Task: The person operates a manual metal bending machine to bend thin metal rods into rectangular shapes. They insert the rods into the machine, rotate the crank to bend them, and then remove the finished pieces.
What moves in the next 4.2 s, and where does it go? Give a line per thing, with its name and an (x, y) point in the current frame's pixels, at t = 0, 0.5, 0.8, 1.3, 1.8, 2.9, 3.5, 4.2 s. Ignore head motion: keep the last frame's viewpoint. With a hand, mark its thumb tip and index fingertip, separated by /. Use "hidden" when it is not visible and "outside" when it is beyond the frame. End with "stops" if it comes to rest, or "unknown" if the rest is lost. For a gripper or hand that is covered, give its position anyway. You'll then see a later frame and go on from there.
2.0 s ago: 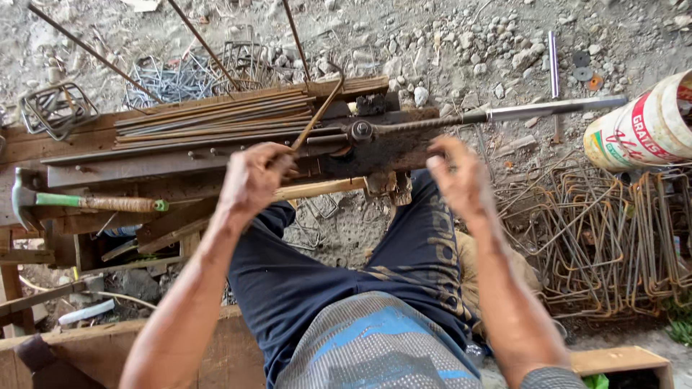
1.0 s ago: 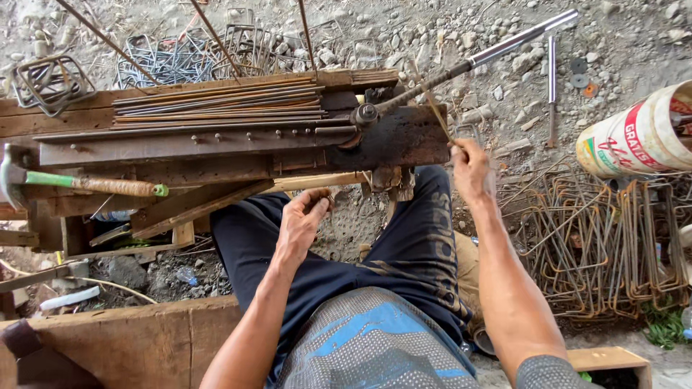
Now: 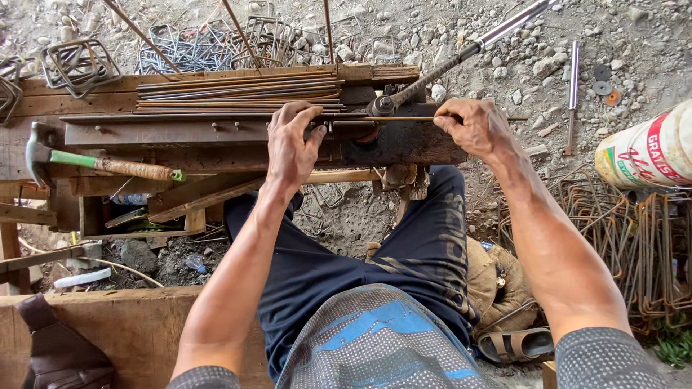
thin rusty metal rod: (416, 119) (408, 122) (412, 120) (402, 117) (414, 115) (406, 174) (381, 183) (376, 184)
bender lever with chrome handle: (476, 48) (476, 48) (476, 48) (464, 29) (484, 45) (530, 136) (526, 192) (523, 173)
left hand: (324, 129)/(323, 115) (334, 135)/(332, 121) (334, 134)/(332, 120) (332, 129)/(332, 117) (330, 127)/(330, 117) (378, 191)/(374, 173) (385, 220)/(393, 217) (380, 243)/(383, 241)
right hand: (439, 116)/(437, 121) (437, 125)/(438, 124) (446, 110)/(444, 112) (460, 66)/(450, 58) (475, 74)/(496, 71) (505, 137)/(524, 138) (505, 182)/(520, 189) (507, 167)/(520, 173)

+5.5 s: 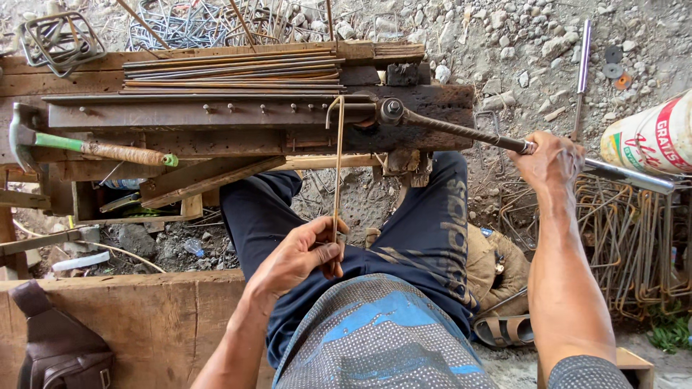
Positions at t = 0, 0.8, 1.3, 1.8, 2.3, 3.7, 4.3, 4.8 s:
thin rusty metal rod: (338, 173) (336, 170) (374, 110) (381, 96) (374, 98) (375, 100) (386, 99) (386, 99)
bender lever with chrome handle: (528, 147) (484, 26) (484, 26) (484, 26) (484, 26) (484, 26) (470, 18) (489, 20)
left hand: (340, 245)/(348, 235) (352, 244)/(360, 229) (315, 123)/(310, 95) (335, 98)/(339, 94) (333, 91)/(338, 95) (332, 136)/(323, 110) stops
right hand: (508, 146)/(523, 147) (396, 180)/(395, 165) (414, 121)/(405, 118) (414, 93)/(414, 98) (405, 108)/(420, 122) (405, 104)/(406, 104) (468, 60)/(450, 32) (478, 51)/(499, 46)

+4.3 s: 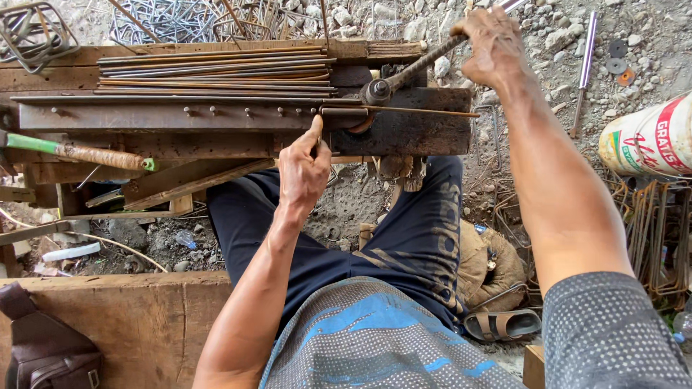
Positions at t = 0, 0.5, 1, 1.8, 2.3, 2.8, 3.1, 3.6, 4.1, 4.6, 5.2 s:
thin rusty metal rod: (384, 108) (384, 110) (380, 113) (371, 133) (369, 131) (369, 129) (369, 129) (370, 126) (369, 124) (343, 107) (337, 107)
bender lever with chrome handle: (476, 28) (495, 24) (506, 40) (527, 181) (511, 225) (521, 187) (523, 169) (526, 154) (525, 155) stops
left hand: (321, 144)/(318, 117) (321, 144)/(316, 121) (320, 144)/(314, 118) (388, 187)/(393, 186) (368, 194)/(377, 188) (371, 207)/(375, 195) (366, 205)/(370, 202) (377, 205)/(373, 217) (332, 166)/(333, 148) (334, 115)/(337, 104) (356, 156)/(359, 138)
right hand: (471, 64)/(454, 33) (482, 52)/(504, 47) (493, 58)/(511, 62) (501, 166)/(524, 171) (495, 209)/(511, 210) (506, 178)/(518, 180) (502, 163)/(515, 161) (508, 149)/(519, 151) stops

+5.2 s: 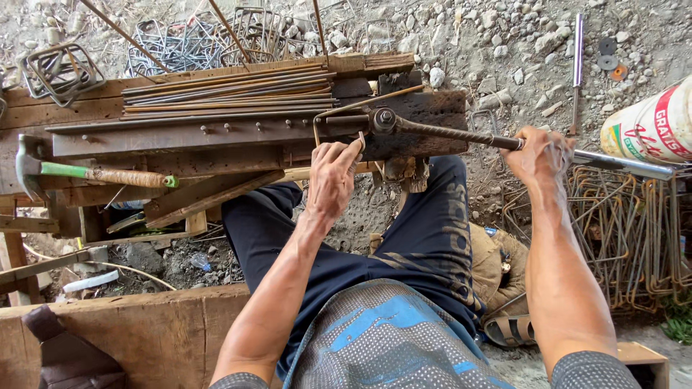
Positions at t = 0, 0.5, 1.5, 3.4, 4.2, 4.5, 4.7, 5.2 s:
thin rusty metal rod: (337, 110) (336, 109) (350, 113) (354, 120) stops
bender lever with chrome handle: (519, 145) (522, 141) (495, 54) (517, 108) (510, 191) (514, 177) (513, 174) (516, 168)
left hand: (358, 155)/(360, 138) (368, 156)/(368, 142) (365, 160)/(373, 138) (365, 157)/(361, 167) (369, 159)/(360, 162) (369, 165)/(365, 161) (365, 162)/(365, 164) (351, 166)/(344, 141)
right hand: (506, 144)/(516, 145) (507, 143)/(514, 144) (487, 60)/(493, 61) (497, 112)/(520, 120) (497, 196)/(508, 199) (500, 182)/(510, 183) (502, 179)/(511, 179) (505, 172)/(515, 173)

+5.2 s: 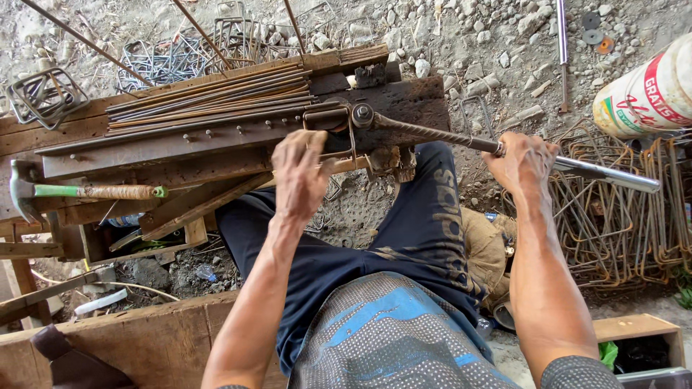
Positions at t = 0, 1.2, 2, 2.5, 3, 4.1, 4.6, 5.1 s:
thin rusty metal rod: (330, 113) (299, 86) (327, 121) (328, 122) (328, 120) (328, 125) (330, 124) (335, 125)
bender lever with chrome handle: (500, 148) (504, 134) (505, 130) (496, 91) (447, 23) (469, 39) (497, 128) (500, 130)
left hand: (334, 160)/(324, 136) (292, 106)/(294, 102) (352, 151)/(346, 133) (353, 153)/(346, 124) (351, 151)/(350, 124) (342, 157)/(350, 128) (357, 149)/(354, 124) (361, 146)/(360, 123)
right hand: (490, 153)/(500, 153) (487, 137)/(500, 139) (485, 133)/(498, 131) (481, 94)/(499, 97) (452, 29)/(451, 27) (465, 39)/(463, 46) (482, 131)/(502, 137) (491, 135)/(508, 144)

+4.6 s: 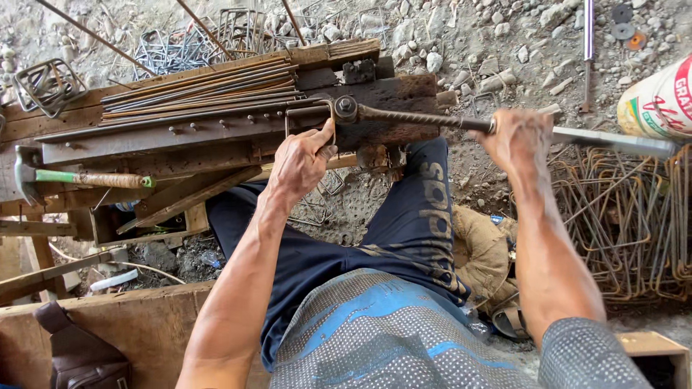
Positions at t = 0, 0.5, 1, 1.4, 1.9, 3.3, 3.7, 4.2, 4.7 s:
thin rusty metal rod: (310, 119) (313, 120) (310, 118) (310, 115) (320, 103) (305, 83) (295, 97) (300, 114) (302, 110)
bender lever with chrome handle: (492, 128) (494, 130) (470, 199) (487, 168) (493, 141) (496, 137) (497, 136) (498, 135) (500, 121)
left hand: (338, 145)/(336, 120) (339, 143)/(339, 118) (334, 136)/(334, 119) (338, 140)/(334, 125) (334, 97)/(329, 102) (269, 71)/(269, 64) (272, 97)/(272, 89) (280, 127)/(282, 120) (283, 116)/(285, 111)
right hand: (476, 130)/(497, 138) (484, 135)/(501, 145) (459, 203)/(473, 214) (475, 166)/(493, 182) (480, 136)/(499, 148) (473, 133)/(499, 148) (475, 129)/(499, 147) (479, 131)/(499, 143) (479, 119)/(504, 131)

